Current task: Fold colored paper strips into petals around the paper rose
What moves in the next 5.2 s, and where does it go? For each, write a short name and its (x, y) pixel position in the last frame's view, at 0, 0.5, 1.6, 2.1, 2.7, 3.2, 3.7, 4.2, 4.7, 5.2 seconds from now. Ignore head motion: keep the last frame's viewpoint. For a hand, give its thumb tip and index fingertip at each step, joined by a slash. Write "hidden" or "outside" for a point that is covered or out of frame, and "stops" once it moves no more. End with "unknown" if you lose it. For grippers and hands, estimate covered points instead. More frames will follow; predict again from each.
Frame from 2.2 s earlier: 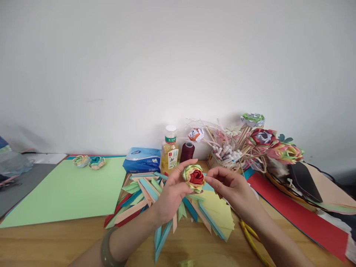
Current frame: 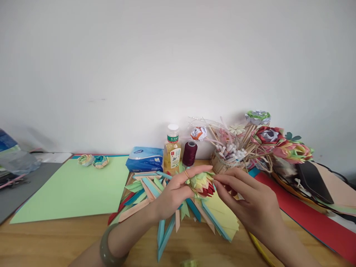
green and yellow paper rose with red center: (202, 185) (198, 193) (200, 177) (202, 179) (201, 179) (201, 180) (200, 181) (200, 179) (200, 179) (201, 181)
left hand: (195, 195)/(211, 167) (200, 172)/(210, 180) (196, 183)/(208, 173) (197, 188)/(211, 176) (197, 189)/(207, 174) (198, 188)/(206, 174) (198, 192)/(202, 178) (198, 195)/(201, 180) stops
right hand: (219, 180)/(213, 182) (209, 190)/(205, 192) (206, 184)/(207, 189) (213, 186)/(210, 193) (212, 187)/(208, 193) (212, 185)/(208, 192) (209, 186)/(208, 194) (209, 183)/(208, 192) (210, 188)/(204, 192) (213, 187)/(206, 194)

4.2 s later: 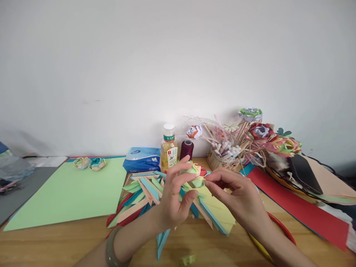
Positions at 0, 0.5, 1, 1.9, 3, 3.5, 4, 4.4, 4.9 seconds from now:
green and yellow paper rose with red center: (196, 177) (195, 176) (197, 178) (197, 179) (197, 181) (197, 179) (192, 176) (190, 176) (187, 178)
left hand: (194, 191)/(196, 177) (193, 189)/(197, 178) (194, 190)/(198, 178) (195, 190)/(200, 178) (196, 194)/(201, 184) (196, 196)/(201, 183) unknown
right hand: (204, 179)/(203, 189) (205, 184)/(200, 188) (208, 184)/(201, 190) (208, 186)/(204, 193) (207, 184)/(207, 196) (207, 185)/(207, 195) (204, 186)/(202, 192) (198, 186)/(197, 191) (195, 187)/(193, 194)

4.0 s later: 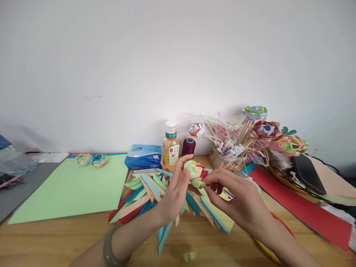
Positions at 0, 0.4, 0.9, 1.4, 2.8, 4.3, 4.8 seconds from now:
green and yellow paper rose with red center: (195, 174) (193, 174) (190, 176) (188, 178) (189, 178) (188, 177) (187, 176)
right hand: (207, 184)/(205, 190) (201, 184)/(200, 189) (197, 185)/(196, 192) (196, 187)/(194, 195) (192, 191)/(190, 196) (192, 185)/(194, 193) (197, 183)/(191, 189)

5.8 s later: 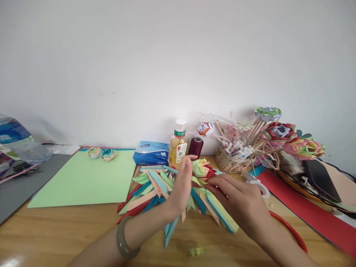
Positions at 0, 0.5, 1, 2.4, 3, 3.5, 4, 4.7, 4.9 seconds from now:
green and yellow paper rose with red center: (202, 171) (200, 161) (205, 168) (208, 172) (209, 172) (210, 170) (207, 171) stops
left hand: (190, 158)/(199, 161) (198, 159)/(201, 146) (203, 174)/(205, 151) (205, 180)/(208, 156) (203, 173)/(210, 156) (207, 169)/(209, 157) (219, 184)/(210, 158) (216, 186)/(209, 157) (217, 186)/(209, 161)
right hand: (210, 183)/(207, 188) (220, 168)/(218, 174) (217, 169)/(215, 173) (215, 173)/(223, 179) (233, 162)/(237, 173) (229, 169)/(224, 167) (224, 176)/(218, 173) stops

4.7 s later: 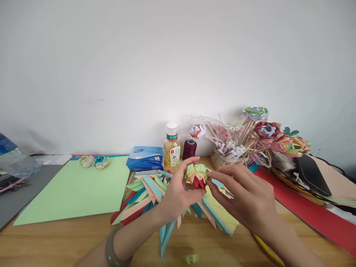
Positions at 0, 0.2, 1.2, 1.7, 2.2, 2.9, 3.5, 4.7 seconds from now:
green and yellow paper rose with red center: (197, 176) (197, 176) (197, 173) (201, 178) stops
left hand: (207, 189)/(200, 159) (208, 189)/(200, 164) (196, 168)/(203, 156) (200, 179)/(213, 169) (201, 176)/(205, 161) (202, 186)/(205, 165) (201, 185)/(205, 165) (201, 183)/(206, 165)
right hand: (211, 178)/(210, 177) (213, 177)/(210, 176) (209, 178)/(204, 181) (211, 180)/(211, 190) (214, 180)/(209, 186) (216, 183)/(210, 186) (214, 184)/(207, 188) (212, 182)/(206, 188)

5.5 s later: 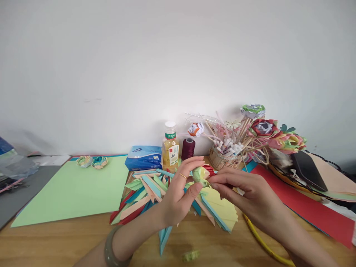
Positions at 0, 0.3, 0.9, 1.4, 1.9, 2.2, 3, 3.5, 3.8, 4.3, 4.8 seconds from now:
green and yellow paper rose with red center: (202, 175) (202, 175) (199, 174) (203, 179) (205, 182) (204, 180) (206, 176) (204, 173) stops
left hand: (200, 182)/(205, 165) (201, 182)/(205, 164) (199, 181)/(199, 162) (202, 189)/(205, 168) (203, 195)/(208, 172) (202, 189)/(207, 169) (206, 192)/(206, 158) (203, 182)/(202, 153) (202, 181)/(199, 153) (205, 186)/(199, 153) (207, 188)/(197, 151)
right hand: (212, 183)/(206, 189) (212, 181)/(206, 187) (213, 182)/(203, 182) (210, 187)/(208, 193) (212, 190)/(212, 201) (212, 188)/(207, 194) (214, 182)/(213, 191) (212, 180)/(212, 187) (209, 180)/(205, 183) (209, 180)/(211, 188) (209, 178)/(207, 186)

